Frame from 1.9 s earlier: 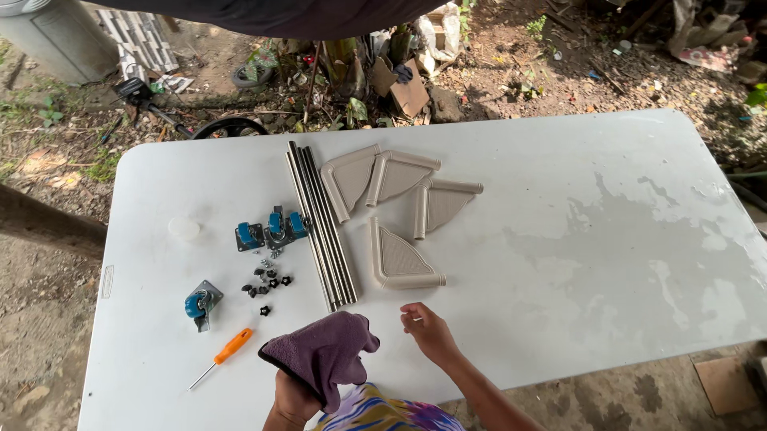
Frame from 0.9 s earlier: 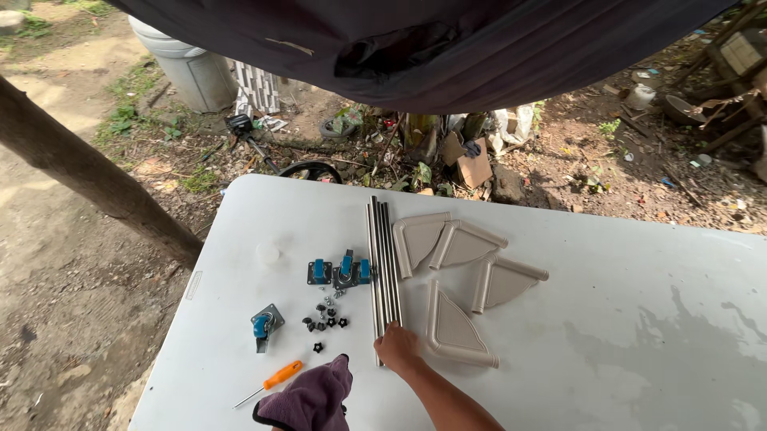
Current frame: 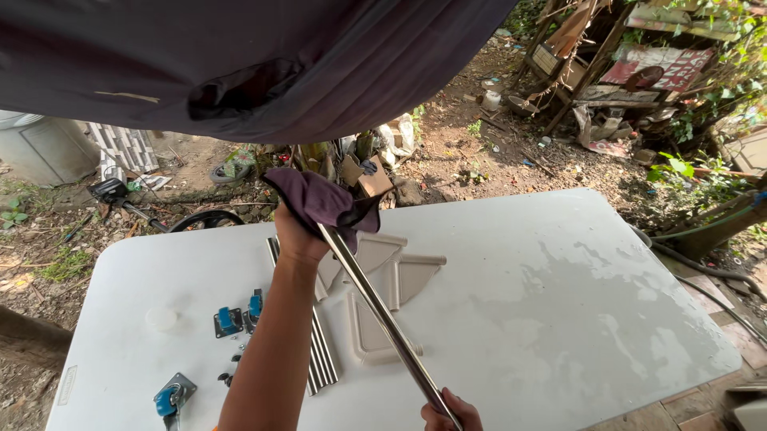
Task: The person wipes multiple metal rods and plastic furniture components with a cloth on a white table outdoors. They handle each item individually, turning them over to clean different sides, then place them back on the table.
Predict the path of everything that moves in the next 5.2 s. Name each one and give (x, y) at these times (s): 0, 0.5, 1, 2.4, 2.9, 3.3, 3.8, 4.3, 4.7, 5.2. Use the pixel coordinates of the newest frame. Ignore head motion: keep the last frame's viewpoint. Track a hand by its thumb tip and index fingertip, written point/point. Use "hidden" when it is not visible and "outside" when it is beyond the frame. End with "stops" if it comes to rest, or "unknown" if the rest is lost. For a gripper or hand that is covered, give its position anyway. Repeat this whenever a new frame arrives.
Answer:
purple cleaning cloth: (324, 201) (441, 285) (393, 232) (358, 218) (377, 227) (385, 250) (412, 264) (440, 299) (438, 301) (457, 318)
shiny metal rod: (381, 314) (423, 261) (433, 305) (407, 297) (398, 280) (396, 282) (400, 269) (406, 256) (411, 253) (493, 248)
left hand: (293, 188)/(314, 186) (428, 270)/(430, 274) (374, 209)/(383, 212) (348, 186)/(361, 194) (348, 204)/(376, 207) (375, 232)/(380, 242) (382, 228)/(392, 231) (411, 266)/(416, 271) (430, 280)/(432, 289) (460, 308)/(444, 308)
right hand: (451, 393)/(434, 396) (463, 364)/(465, 391) (481, 365)/(480, 386) (454, 391)/(467, 410) (453, 378)/(471, 394) (443, 372)/(459, 389) (446, 379)/(457, 386) (444, 368)/(464, 379) (469, 338)/(433, 338) (502, 319)/(476, 287)

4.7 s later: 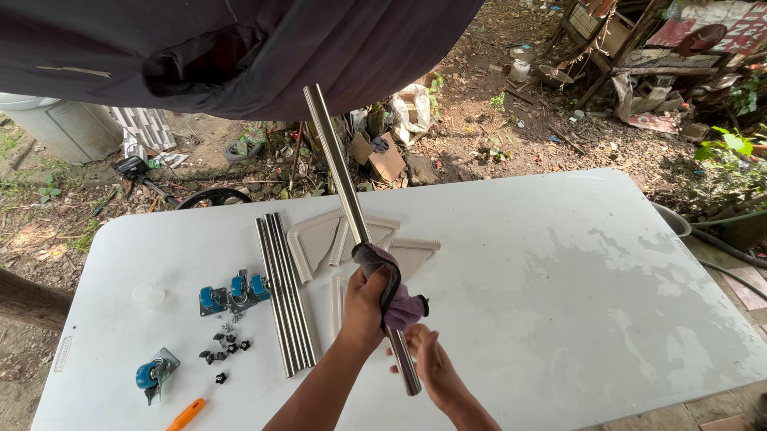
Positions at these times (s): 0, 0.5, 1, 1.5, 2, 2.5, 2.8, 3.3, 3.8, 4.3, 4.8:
purple cleaning cloth: (393, 291) (416, 309) (433, 294) (439, 391) (417, 381) (347, 392) (361, 379) (337, 347) (319, 340) (368, 395) (313, 412)
shiny metal rod: (362, 239) (454, 237) (489, 279) (539, 289) (442, 294) (360, 290) (362, 288) (315, 246) (332, 263) (402, 273) (450, 250)
beige plastic corner bracket: (411, 255) (411, 255) (411, 255) (411, 255) (411, 255) (407, 263) (411, 262) (495, 265) stops
left hand: (385, 268)/(387, 278) (419, 299)/(404, 298) (447, 306)/(432, 303) (438, 393)/(430, 393) (414, 367)/(422, 381) (352, 387)/(342, 386) (364, 378)/(353, 375) (335, 331)/(329, 344) (323, 348)/(314, 355) (370, 377)/(369, 387) (313, 413)/(305, 409)
right hand: (429, 331)/(398, 327) (462, 313)/(446, 276) (481, 252)/(474, 272) (562, 246)/(565, 269) (441, 260)/(445, 278) (427, 262)/(431, 247) (442, 263)/(438, 257) (515, 292)/(530, 287) (378, 297)/(371, 295) (396, 274)/(398, 293) (450, 269)/(462, 274)

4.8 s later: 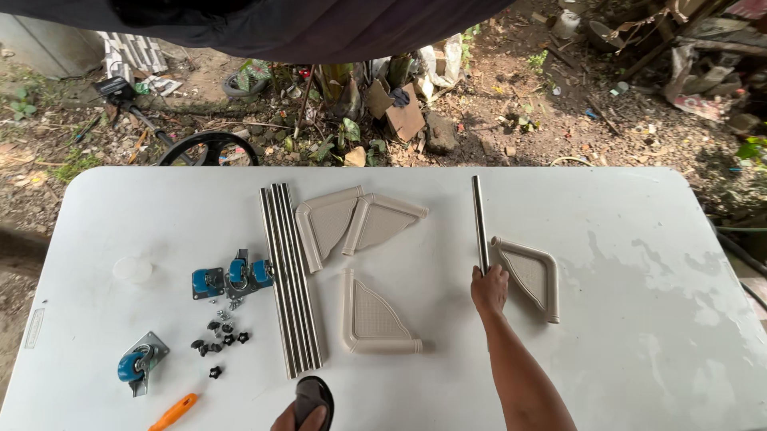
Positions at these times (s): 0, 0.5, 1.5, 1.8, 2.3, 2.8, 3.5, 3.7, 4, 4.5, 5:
purple cleaning cloth: (314, 400) (275, 420) (221, 414) (180, 380) (262, 357) outside outside outside (374, 256) (293, 185) (324, 117)
shiny metal rod: (483, 249) (485, 253) (487, 264) stops
shiny metal rod: (302, 274) (302, 274) (306, 277) (321, 270) (465, 311) (533, 340) (501, 342) outside (395, 331) (356, 287) (375, 249)
left hand: (315, 404)/(305, 394) (275, 417)/(275, 410) outside/(229, 418) (149, 422)/(150, 396) (233, 389)/(248, 340) (492, 419)/(539, 315) outside outside (372, 212)/(346, 202) (249, 140)/(291, 125) (300, 48)/(314, 61)
right hand: (476, 267)/(488, 273) (468, 263)/(487, 258) (319, 328)/(327, 338) (333, 370)/(342, 372) outside outside outside outside outside/(420, 416) (405, 419)/(396, 387) (397, 374)/(408, 344)

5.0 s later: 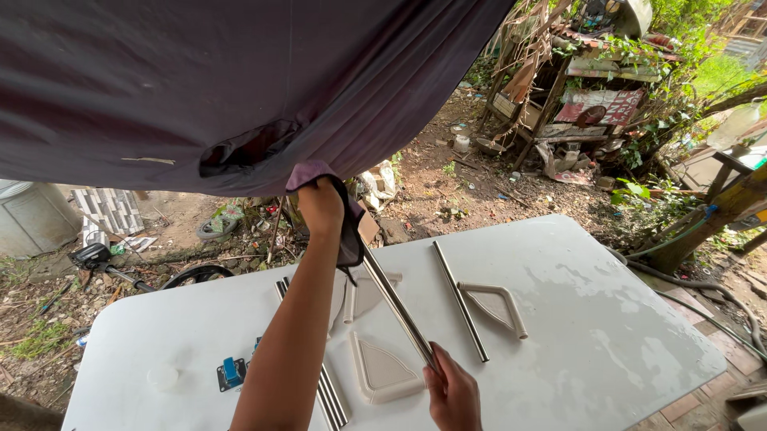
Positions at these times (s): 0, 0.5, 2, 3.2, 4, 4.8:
purple cleaning cloth: (336, 210) (368, 230) (368, 244) (391, 291) (382, 284) (386, 253)
shiny metal rod: (383, 285) (396, 298) (393, 316) (405, 312) (379, 286) (409, 292)
left hand: (320, 174)/(325, 181) (362, 199)/(361, 212) (344, 226)/(344, 220) (368, 270)/(382, 267) (376, 263)/(368, 267) (382, 238)/(380, 249)
right hand: (422, 371)/(423, 350) (424, 379)/(425, 364) (418, 409)/(416, 366) (430, 339)/(417, 324) (412, 365)/(414, 360) (454, 345)/(446, 368)

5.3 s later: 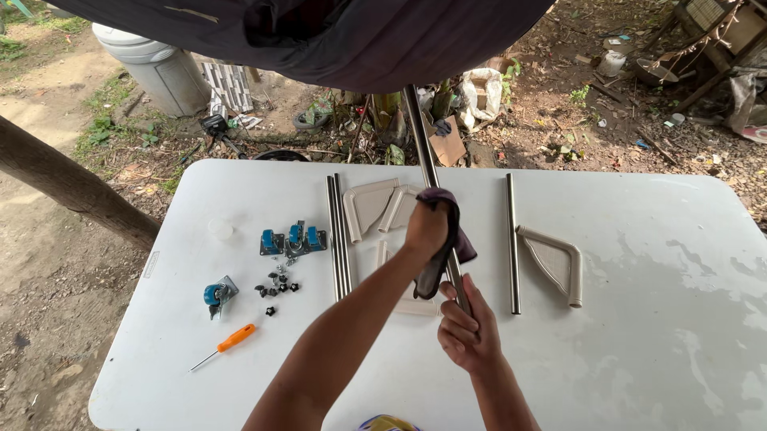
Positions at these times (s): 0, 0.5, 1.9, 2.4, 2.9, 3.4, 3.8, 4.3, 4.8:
purple cleaning cloth: (443, 237) (374, 152) (388, 163) (379, 155) (384, 155) (445, 266) (449, 279) (458, 299) (461, 318)
shiny metal rod: (439, 215) (401, 239) (406, 243) (404, 236) (408, 222) (433, 228) (485, 236) (508, 264) (513, 281)
left hand: (443, 203)/(443, 207) (361, 113)/(355, 124) (379, 131)/(372, 138) (362, 113)/(364, 127) (354, 129)/(372, 134) (440, 241)/(443, 251) (457, 279)/(441, 273) (451, 302)/(444, 293) (447, 326)/(444, 309)
right hand: (469, 278)/(454, 296) (431, 337)/(439, 353) (430, 341)/(435, 349) (438, 342)/(436, 358) (472, 317)/(454, 347) (444, 285)/(432, 312) (484, 278)/(481, 272) (634, 219)/(582, 222) (593, 209)/(588, 219)

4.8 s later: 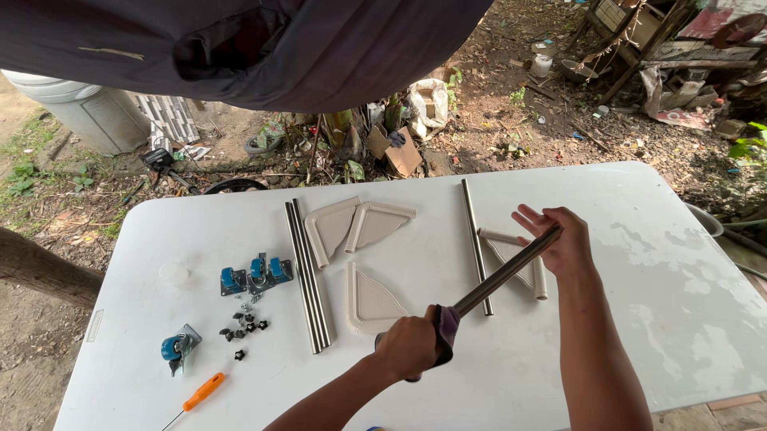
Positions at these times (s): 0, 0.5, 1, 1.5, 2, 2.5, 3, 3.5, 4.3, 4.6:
purple cleaning cloth: (441, 333) (389, 348) (292, 260) (280, 257) (269, 296) (259, 311) (255, 323) (247, 330) (266, 226) (307, 212)
shiny metal rod: (485, 290) (476, 285) (400, 270) (447, 265) (471, 241) stops
shiny metal rod: (312, 271) (312, 271) (312, 271) (312, 271) (312, 271) (312, 271) (302, 259) (293, 258) (346, 307) (387, 293)
left hand: (428, 344)/(423, 326) (372, 354)/(370, 339) (274, 235)/(281, 249) (256, 247)/(265, 241) (248, 285)/(254, 276) (238, 300)/(243, 291) (237, 316)/(240, 306) (226, 322)/(230, 311) (233, 184)/(249, 195) (279, 156)/(301, 170)
right hand: (550, 210)/(547, 220) (571, 198)/(565, 211) (521, 289)/(512, 305) (478, 339)/(474, 356) (473, 289)/(475, 307) (471, 302)/(489, 305) (326, 325)/(340, 315) (328, 318)/(334, 321) unknown

